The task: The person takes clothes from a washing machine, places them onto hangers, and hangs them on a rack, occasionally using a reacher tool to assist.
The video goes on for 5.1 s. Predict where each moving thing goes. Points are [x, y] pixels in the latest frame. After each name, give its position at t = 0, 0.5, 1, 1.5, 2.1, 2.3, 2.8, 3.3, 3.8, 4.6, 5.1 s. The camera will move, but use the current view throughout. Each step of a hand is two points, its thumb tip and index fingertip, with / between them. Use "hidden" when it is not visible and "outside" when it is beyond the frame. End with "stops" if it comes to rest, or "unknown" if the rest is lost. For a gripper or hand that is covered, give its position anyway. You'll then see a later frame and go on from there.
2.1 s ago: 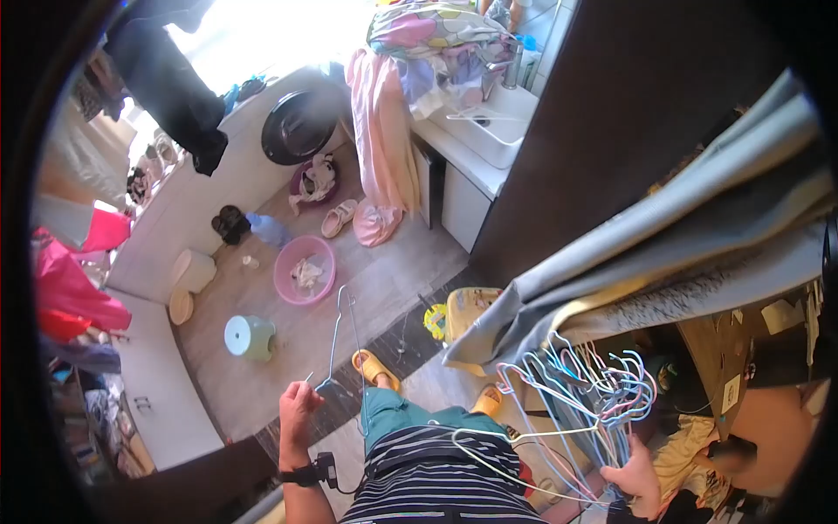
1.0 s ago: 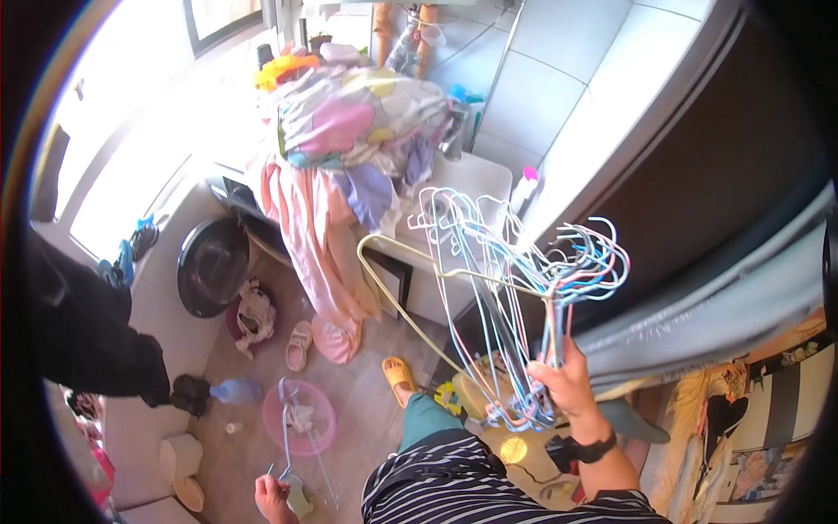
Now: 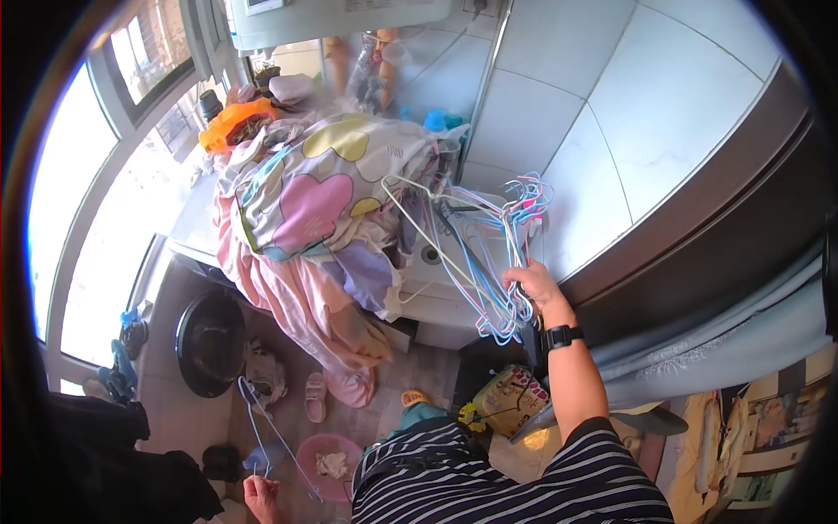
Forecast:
bunch of pastel wire hangers: [487, 252] [491, 256] [491, 251] [491, 256] [468, 253] stops
light blue hanger: [272, 439] [286, 454] [291, 449] [290, 451] [276, 428] [267, 426] [303, 491] [362, 415] [366, 398] [383, 401] [370, 404]
left hand: [254, 476]/[264, 475] [259, 486]/[271, 488] [267, 483]/[275, 480] [270, 480]/[277, 484] [246, 482]/[256, 480] [237, 493]/[246, 490] [304, 495]/[298, 482] [319, 518]/[307, 511] outside outside unknown
right hand: [507, 275]/[508, 275] [516, 275]/[528, 248] [510, 255]/[520, 238] [500, 268]/[518, 244] [407, 378]/[402, 358] [344, 426]/[324, 392] [331, 492]/[318, 480] [383, 406]/[387, 403] [384, 393]/[391, 388] [398, 400]/[404, 393] unknown

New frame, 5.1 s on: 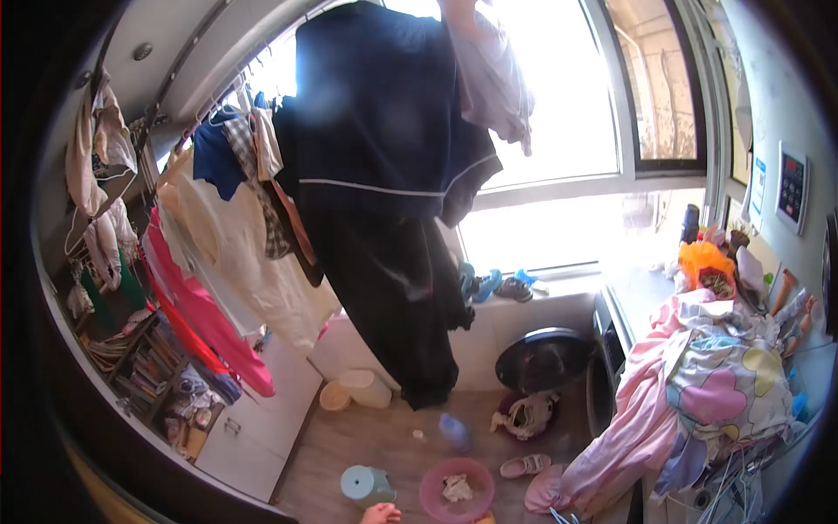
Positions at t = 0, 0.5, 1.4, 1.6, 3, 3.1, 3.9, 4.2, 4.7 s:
light blue hanger: [564, 523] [558, 514] [635, 438] [624, 359] [644, 375] [639, 370] [618, 356] [566, 403] [530, 386]
black sleeveless top: hidden hidden hidden hidden [590, 397] [577, 397] [527, 421] [539, 438] [496, 451]

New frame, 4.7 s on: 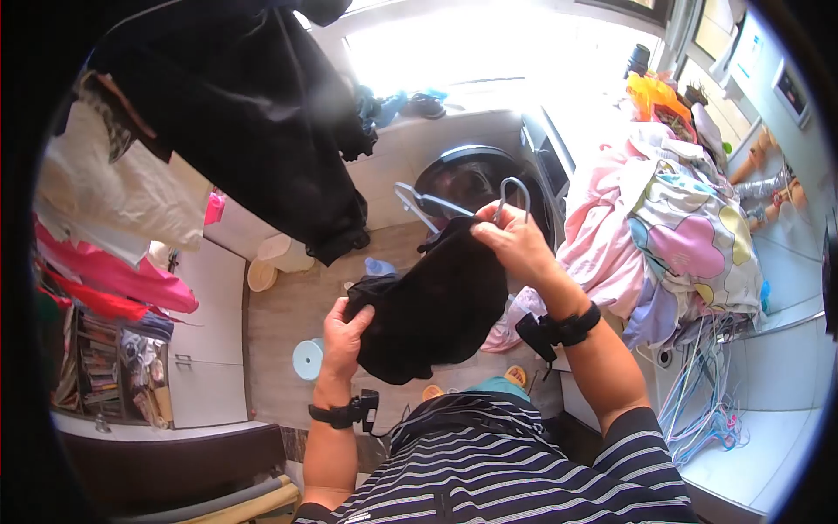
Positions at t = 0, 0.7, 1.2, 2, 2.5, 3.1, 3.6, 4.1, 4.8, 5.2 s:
light blue hanger: [461, 212] [560, 176] [402, 282] [325, 280] [393, 298] [377, 311] [324, 254] [208, 263] [330, 399] [450, 117]
black sleeveless top: [432, 308] [348, 303] [285, 368] [329, 349] [313, 338] [246, 375] [321, 346] [299, 357] [418, 278] [419, 291]
left hand: [372, 308]/[368, 295] [211, 348]/[221, 340] [189, 328]/[207, 317] [248, 360]/[245, 354] [220, 332]/[238, 309] [138, 403]/[132, 360] [164, 370]/[171, 356] [360, 379]/[360, 369] [466, 387]/[464, 386] [418, 397]/[417, 388]
right hand: [475, 229]/[478, 228] [540, 170]/[530, 173] [395, 297]/[407, 275] [345, 300]/[336, 295] [421, 322]/[427, 327] [367, 362]/[369, 320] [342, 296]/[351, 279] [209, 305]/[229, 298] [267, 227]/[278, 227] [492, 93]/[488, 88]

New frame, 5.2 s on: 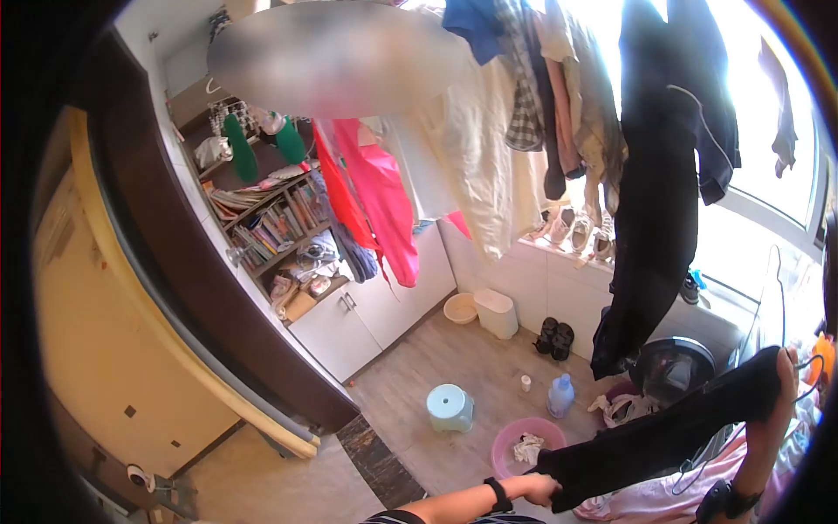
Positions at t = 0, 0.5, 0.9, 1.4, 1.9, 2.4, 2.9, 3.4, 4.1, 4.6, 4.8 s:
light blue hanger: [766, 354] [751, 442] [693, 474] [704, 415] [658, 401] [619, 414] [619, 419] [613, 430] [645, 430] [645, 434] [646, 424]
black sleeveless top: [661, 432] [612, 455] [582, 441] [569, 416] [588, 427] [598, 415] [590, 425] [590, 436] [616, 440] [589, 405] [583, 382]
left hand: [551, 502]/[553, 495] [485, 409]/[496, 398] [525, 363]/[532, 340] [526, 364]/[542, 341] [555, 386]/[573, 362] [568, 373]/[583, 348] [529, 373]/[542, 365] [540, 388]/[546, 381] [567, 435]/[577, 430] [581, 454]/[569, 440] [575, 431]/[566, 425]
right hand: [785, 356]/[782, 349] [756, 426]/[756, 422] [681, 487]/[681, 494] [733, 447]/[724, 423] [682, 446]/[668, 429] [645, 446]/[635, 452] [655, 437]/[653, 448] [643, 440]/[646, 450] [658, 419]/[656, 428] [670, 423]/[657, 430] [673, 418]/[658, 423]

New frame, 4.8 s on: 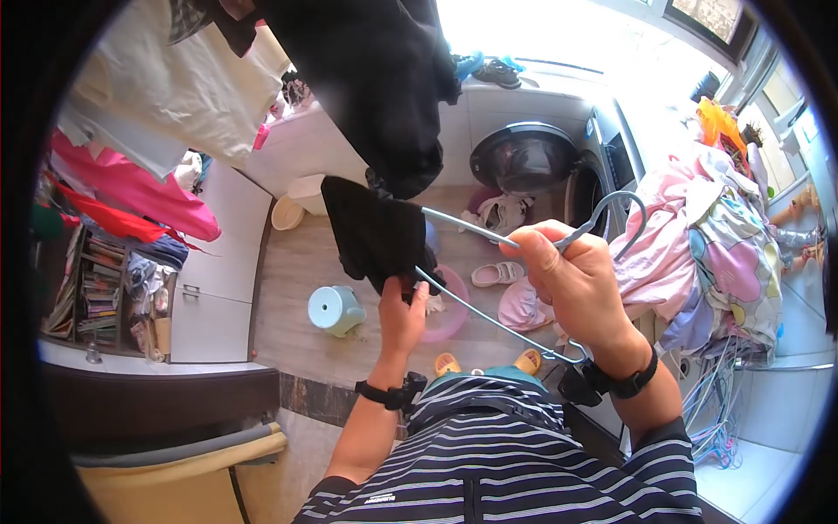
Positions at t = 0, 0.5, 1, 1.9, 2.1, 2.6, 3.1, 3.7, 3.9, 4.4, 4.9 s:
light blue hanger: [484, 262] [489, 229] [486, 223] [450, 298] [444, 301] [447, 304] [437, 306] [449, 301] [458, 307] [458, 264] [514, 212]
black sleeveless top: [377, 236] [448, 246] [463, 273] [436, 325] [441, 334] [448, 326] [444, 309] [491, 336] [504, 341] [540, 325] [552, 321]
left hand: [425, 286]/[412, 283] [424, 322]/[429, 319] [436, 370]/[445, 341] [393, 310]/[410, 302] [408, 316]/[420, 311] [406, 310]/[416, 305] [378, 266]/[384, 266] [439, 297]/[437, 275] [444, 293]/[450, 285] [450, 239]/[454, 233] [508, 164]/[512, 156]
right hand: [528, 236]/[508, 248] [529, 178]/[502, 173] [495, 209]/[482, 203] [444, 272]/[427, 265] [428, 277]/[416, 273] [428, 278]/[418, 272] [423, 307]/[415, 303] [449, 299]/[441, 291] [464, 312]/[448, 300] [563, 278]/[559, 280] [574, 381]/[551, 350]

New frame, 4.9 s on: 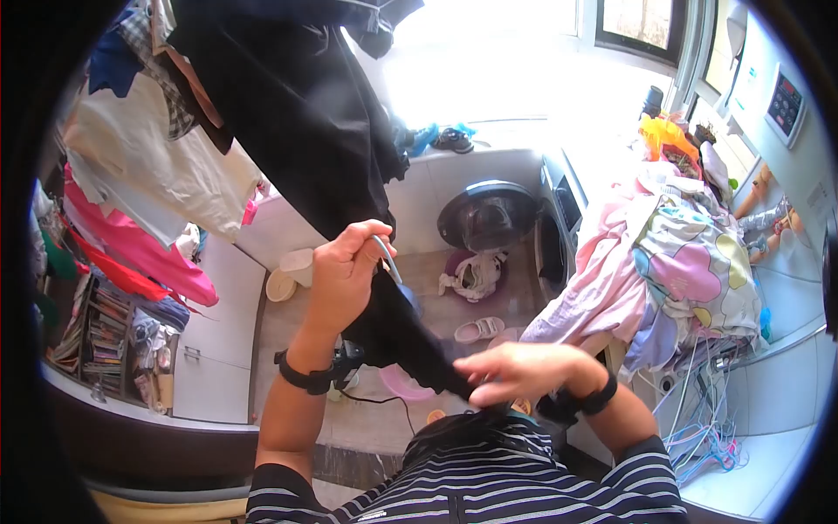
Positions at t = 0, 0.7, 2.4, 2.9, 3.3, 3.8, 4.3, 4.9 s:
light blue hanger: [393, 269] [487, 262] hidden hidden hidden hidden hidden hidden
black sleeveless top: [403, 338] [535, 300] hidden hidden hidden [660, 134] hidden hidden
left hand: [382, 236]/[388, 229] [472, 169]/[482, 156] unknown
right hand: [477, 399]/[461, 376] [526, 198]/[504, 179] unknown

